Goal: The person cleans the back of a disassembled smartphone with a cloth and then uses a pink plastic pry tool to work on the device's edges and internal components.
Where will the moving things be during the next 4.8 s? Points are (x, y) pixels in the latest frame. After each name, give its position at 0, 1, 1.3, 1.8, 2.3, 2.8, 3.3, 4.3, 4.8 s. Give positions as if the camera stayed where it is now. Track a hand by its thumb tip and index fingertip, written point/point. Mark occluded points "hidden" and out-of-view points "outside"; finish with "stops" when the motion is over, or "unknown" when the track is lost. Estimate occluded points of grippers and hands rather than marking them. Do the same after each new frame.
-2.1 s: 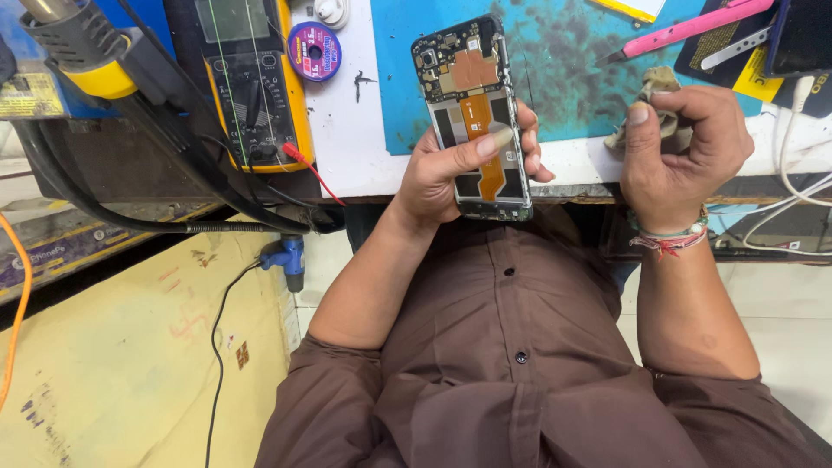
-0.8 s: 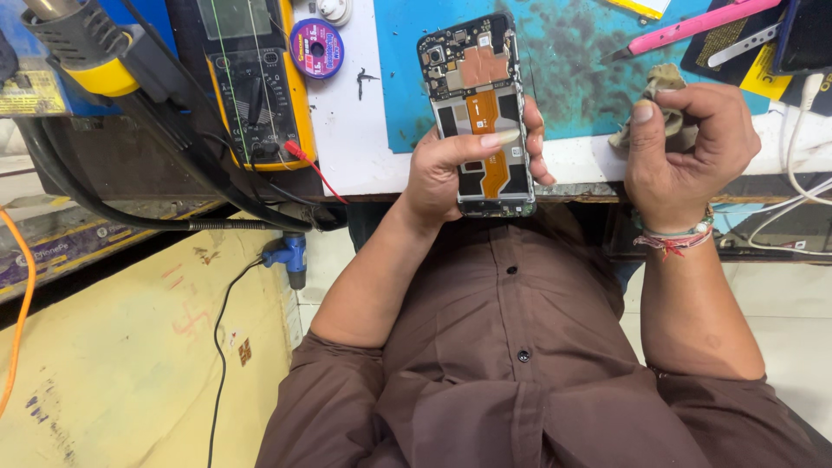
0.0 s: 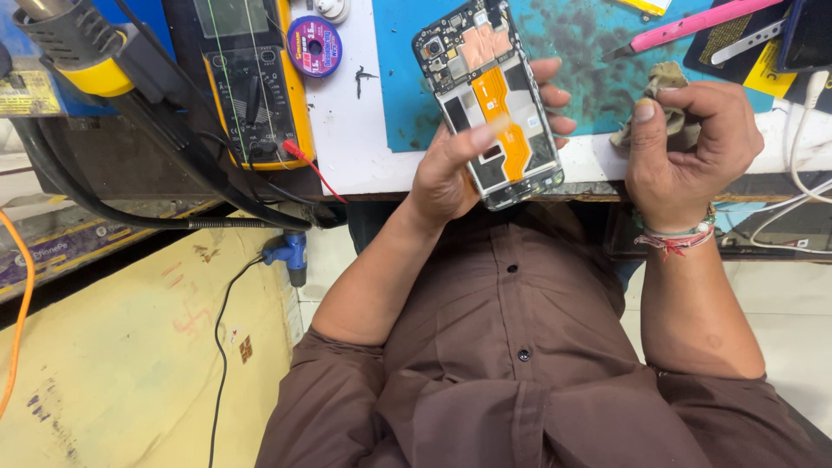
disassembled smartphone frame: (487, 104) (486, 109) (495, 116) (499, 109) (529, 87) (487, 69) (468, 75) (452, 45) (462, 53)
dirty beige cleaning cloth: (668, 114) (671, 118) (656, 108) (670, 121) (603, 178) (545, 154) (520, 174) (727, 3) outside
pink pry tool: (699, 22) (699, 22) (699, 22) (699, 22) (699, 22) (699, 22) (699, 22) (699, 22) (655, 67)
left hand: (486, 132)/(541, 71) (420, 77)/(530, 86) (434, 79)/(537, 81) (524, 99)/(528, 52) (569, 123)/(544, 34) (492, 65)/outside (375, 53)/outside (373, 79)/outside (396, 76)/outside
right hand: (647, 105)/(667, 103) (646, 99)/(666, 102) (630, 98)/(648, 90) (616, 104)/(633, 93) (542, 188)/(550, 149) (517, 188)/(525, 154) (518, 168)/(521, 164) (740, 27)/(732, 20) (639, 77)/(628, 49)

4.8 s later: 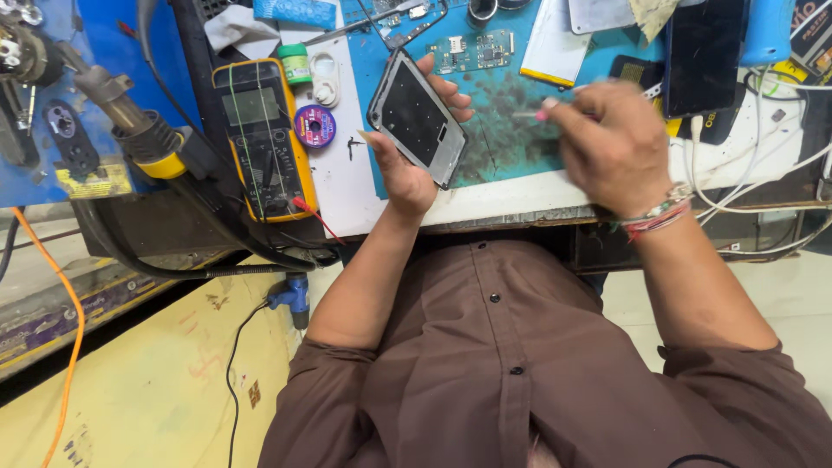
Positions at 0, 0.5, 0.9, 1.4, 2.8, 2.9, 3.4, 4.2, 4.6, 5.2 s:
disassembled smartphone frame: (417, 118) (427, 120) (433, 125) (438, 133) (452, 150) (451, 148) (454, 152) (446, 96) (449, 99) (457, 91)
pink pry tool: (578, 112) hidden hidden hidden hidden hidden (535, 194) (545, 132) (549, 139) (549, 149)
left hand: (365, 141)/(424, 60) (383, 164)/(440, 76) (395, 177)/(446, 81) (401, 188)/(449, 86) (436, 208)/(466, 99) (436, 208)/(464, 98) (439, 209)/(467, 100) (413, 97)/(465, 71) (420, 99)/(471, 70) (432, 113)/(473, 58)
right hand: (564, 121)/(550, 102) (502, 152)/(483, 132) (498, 156)/(482, 135) (483, 209)/(467, 189) (485, 165)/(484, 154) (487, 151)/(489, 143) (477, 193)/(473, 178) (499, 130)/(486, 127) (496, 140)/(494, 140) (497, 144)/(486, 136)

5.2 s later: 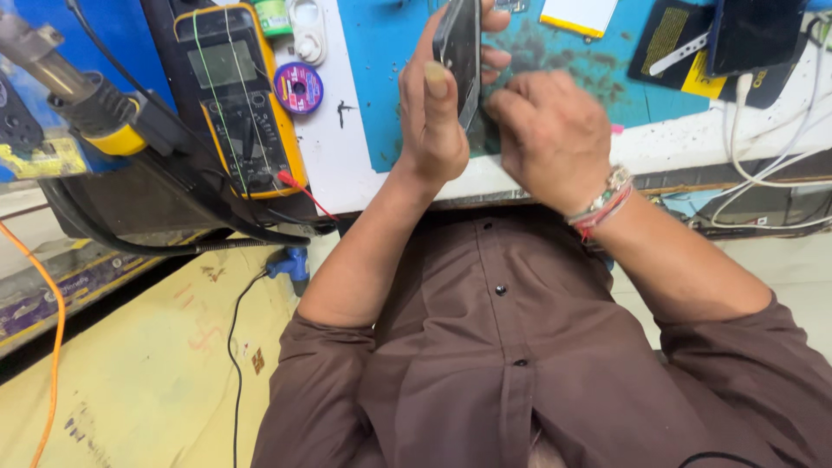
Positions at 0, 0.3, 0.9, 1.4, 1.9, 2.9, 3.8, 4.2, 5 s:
disassembled smartphone frame: (459, 55) (451, 79) (445, 80) (446, 85) (442, 88) (454, 96) (432, 81) (432, 93) (470, 64)
pink pry tool: (562, 121) (552, 153) (554, 120) (555, 121) (555, 121) (552, 150) (540, 185) (535, 200) (552, 118)
left hand: (430, 83)/(477, 13) (423, 129)/(474, 24) (413, 144)/(463, 37) (417, 149)/(465, 37) (410, 157)/(460, 41) (424, 169)/(469, 44) (397, 145)/(431, 18) (450, 64)/(445, 38) (472, 81)/(446, 61)
right hand: (503, 114)/(491, 106) (500, 155)/(491, 149) (494, 113)/(492, 101) (495, 113)/(495, 103) (499, 110)/(497, 103) (482, 148)/(481, 138) (570, 66)/(561, 86) (541, 153)/(502, 152) (501, 129)/(488, 101)

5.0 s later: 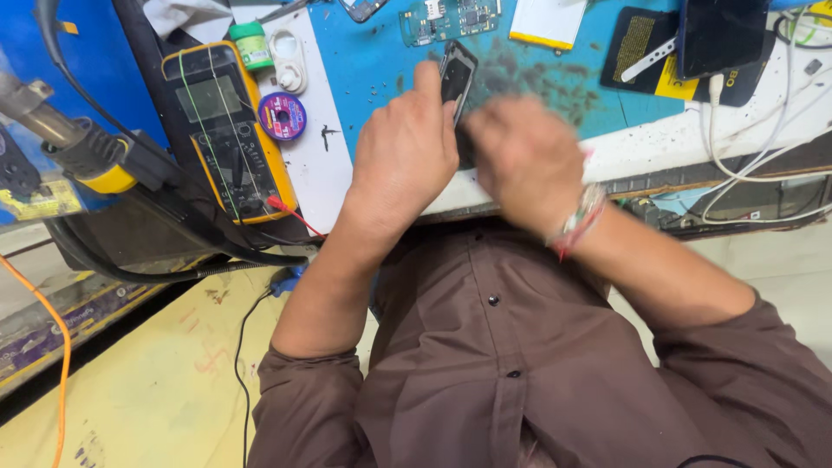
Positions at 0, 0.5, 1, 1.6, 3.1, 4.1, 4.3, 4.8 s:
disassembled smartphone frame: (452, 94) (453, 87) (456, 84) (459, 86) (460, 96) (421, 102) (415, 100) (424, 102)
pink pry tool: (533, 140) hidden hidden (548, 99) (520, 175) (551, 140) (533, 137) (542, 121)
left hand: (455, 109)/(429, 93) (452, 106)/(429, 87) (453, 107)/(432, 77) (456, 104)/(437, 78) (456, 99)/(441, 98) (407, 82)/(397, 81) (400, 84)/(398, 90) unknown
right hand: (485, 153)/(471, 127) (502, 80)/(500, 75) (498, 83)/(489, 74) (494, 88)/(487, 85) (450, 178)/(461, 163) (524, 131)/(521, 118) (509, 130)/(507, 126) (482, 103)/(470, 98)

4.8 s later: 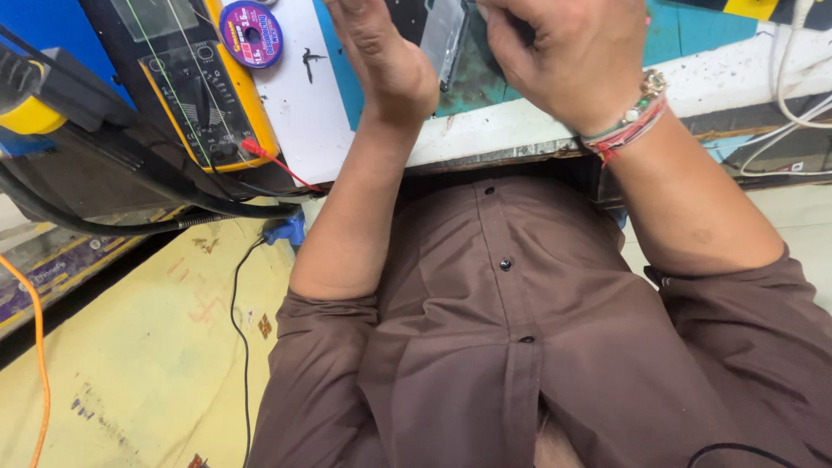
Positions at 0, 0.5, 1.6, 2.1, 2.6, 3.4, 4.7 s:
disassembled smartphone frame: (427, 14) (439, 18) (438, 19) (435, 20) (424, 6) outside (455, 76)
pink pry tool: (583, 40) (596, 17) (576, 41) (579, 29) (587, 26) (592, 32) (611, 56)
right hand: (504, 15)/(489, 7) (511, 27)/(495, 13) (505, 26)/(492, 16) (502, 12)/(499, 16) (514, 33)/(488, 27) (542, 10)/(548, 4) (522, 56)/(512, 55)

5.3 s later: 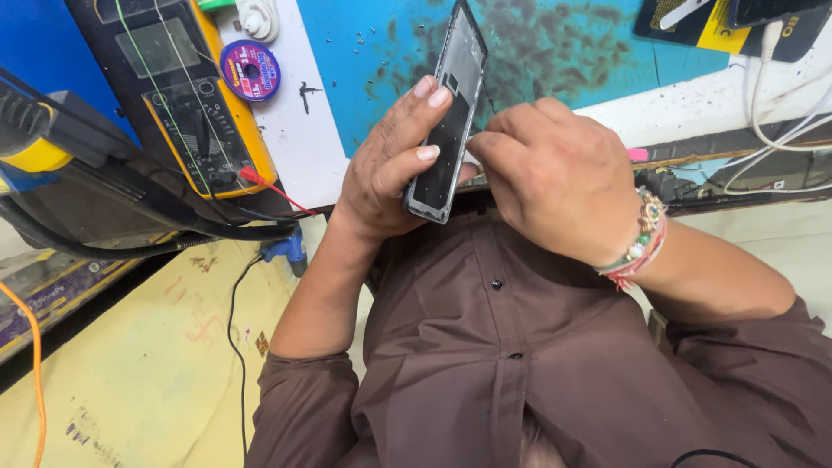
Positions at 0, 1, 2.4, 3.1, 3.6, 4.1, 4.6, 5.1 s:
disassembled smartphone frame: (447, 113) (446, 107) (451, 101) (445, 104) (502, 91) (406, 20) (428, 28) (392, 15)
pink pry tool: (572, 151) (550, 196) (548, 199) (530, 179) (603, 85) (590, 79) (556, 85) (548, 90)
left hand: (476, 169)/(431, 146) (473, 153)/(425, 150) (472, 143)/(435, 145) (479, 153)/(419, 143) (442, 223)/(440, 28) (339, 12)/outside (373, 24)/outside (328, 54)/outside
right hand: (492, 169)/(477, 154) (475, 221)/(462, 197) (475, 213)/(457, 195) (489, 183)/(487, 166) (522, 105)/(522, 85) (516, 75)/(508, 40) (488, 94)/(471, 84) (482, 85)/(486, 79)

